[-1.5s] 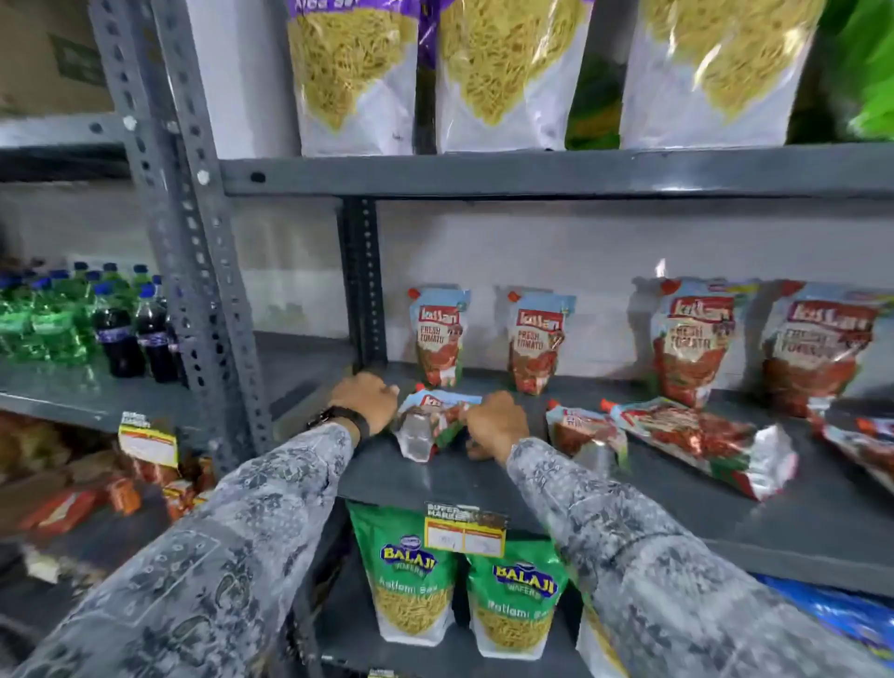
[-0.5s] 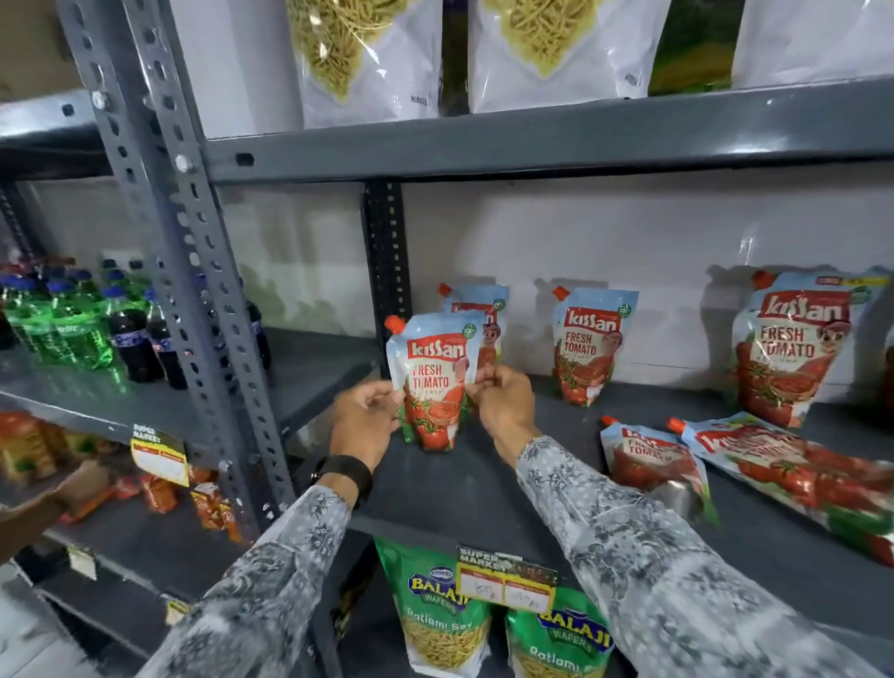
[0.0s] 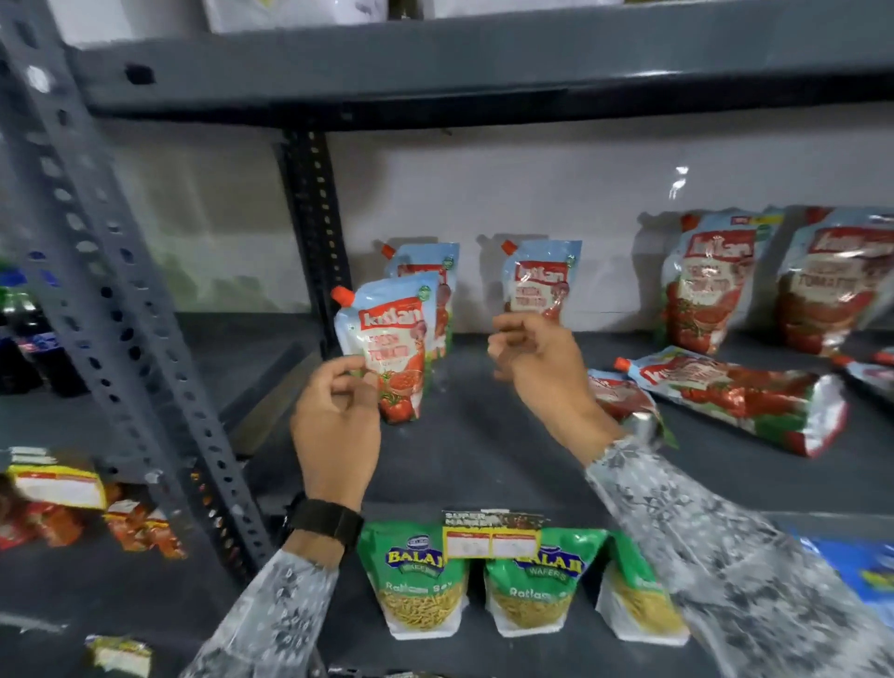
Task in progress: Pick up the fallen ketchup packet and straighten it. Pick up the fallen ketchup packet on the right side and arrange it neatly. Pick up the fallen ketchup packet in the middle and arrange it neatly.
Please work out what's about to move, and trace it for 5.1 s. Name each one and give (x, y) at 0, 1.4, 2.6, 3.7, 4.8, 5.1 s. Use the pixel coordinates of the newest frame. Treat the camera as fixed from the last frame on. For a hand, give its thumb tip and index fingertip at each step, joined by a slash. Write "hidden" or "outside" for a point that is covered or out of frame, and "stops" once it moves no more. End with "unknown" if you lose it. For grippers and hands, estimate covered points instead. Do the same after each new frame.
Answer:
small Kissan ketchup pouch: (626, 405) (548, 311) (520, 353) stops
large Kissan ketchup pouch: (740, 396) (740, 396) (742, 399) (742, 336) (757, 338) (757, 338)
large Kissan ketchup pouch: (874, 380) (874, 380) (874, 380) (874, 380) outside outside
left hand: (368, 378)/(366, 362) (506, 336)/(505, 322) (761, 374)/(747, 370) (735, 368)/(683, 305) outside outside
right hand: (497, 346)/(489, 329) (585, 344)/(591, 329) (763, 365)/(754, 376) (782, 358)/(775, 341) outside outside

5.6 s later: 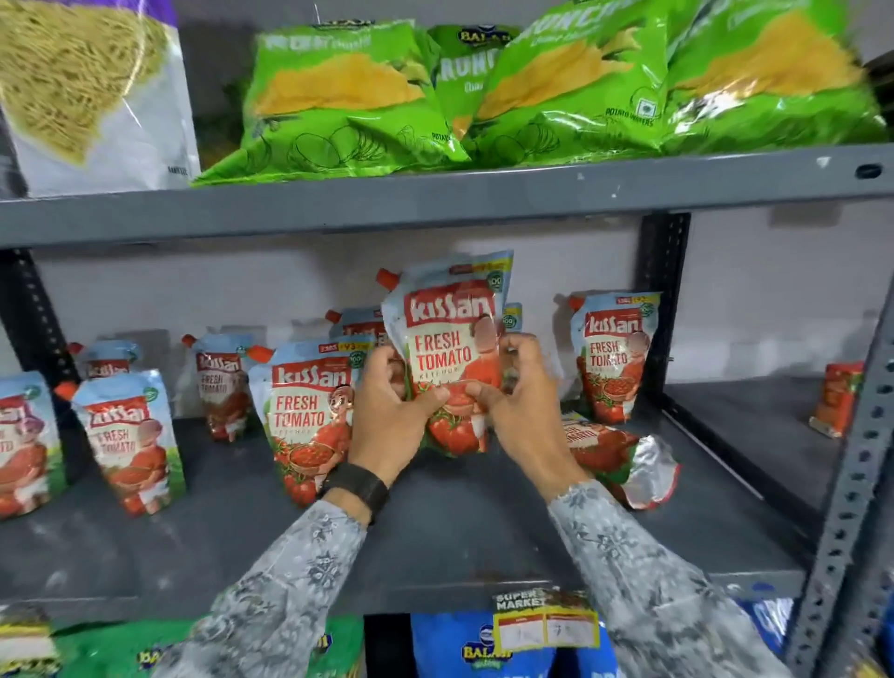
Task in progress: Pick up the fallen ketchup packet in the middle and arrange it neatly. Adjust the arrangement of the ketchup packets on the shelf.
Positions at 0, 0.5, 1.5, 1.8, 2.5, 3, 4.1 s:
large Kissan ketchup pouch: (451, 355) (458, 405) stops
large Kissan ketchup pouch: (619, 459) (619, 459) (596, 464) (599, 367) (612, 399) (649, 397) (650, 403)
left hand: (450, 392)/(420, 353) (448, 440)/(416, 402) (582, 469)/(578, 452) (585, 393)/(565, 352) (610, 439)/(597, 403) (647, 449)/(632, 407) (453, 452)/(429, 410)
right hand: (468, 385)/(493, 347) (471, 439)/(489, 401) (600, 440)/(601, 437) (623, 371)/(638, 350) (617, 466)/(628, 408) (667, 465)/(666, 411) (464, 483)/(471, 411)

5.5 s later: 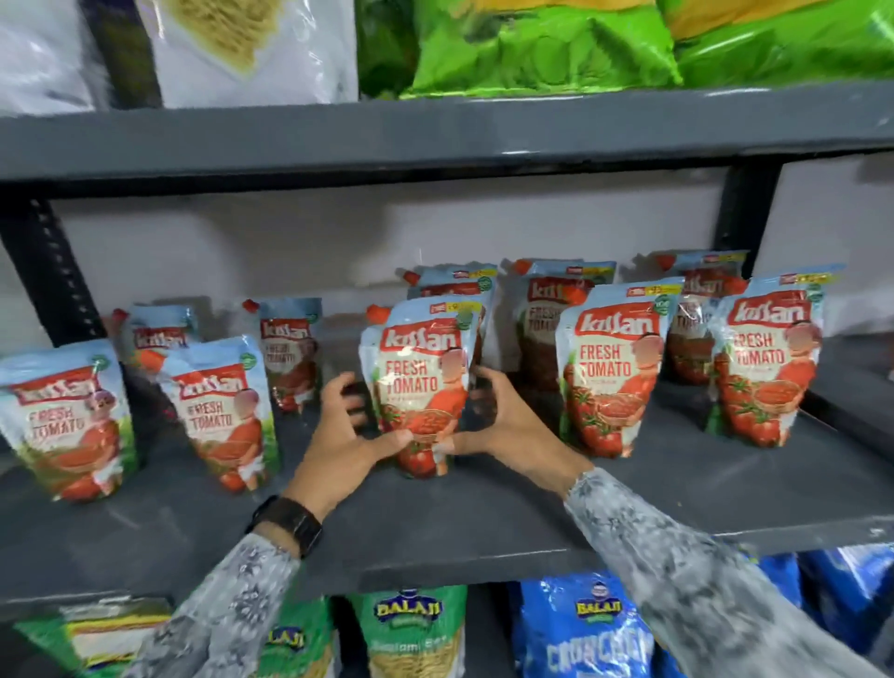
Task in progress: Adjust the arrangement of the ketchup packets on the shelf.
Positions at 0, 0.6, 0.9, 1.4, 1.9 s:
large Kissan ketchup pouch: (420, 386) (468, 385) (474, 385) stops
left hand: (409, 435)/(360, 377) (458, 432)/(445, 386) (464, 431)/(452, 388) (343, 433)/(335, 385) (197, 464)/(196, 403)
right hand: (439, 451)/(466, 376) (469, 460)/(473, 395) (470, 458)/(485, 401) (420, 428)/(436, 416) (227, 479)/(246, 415)

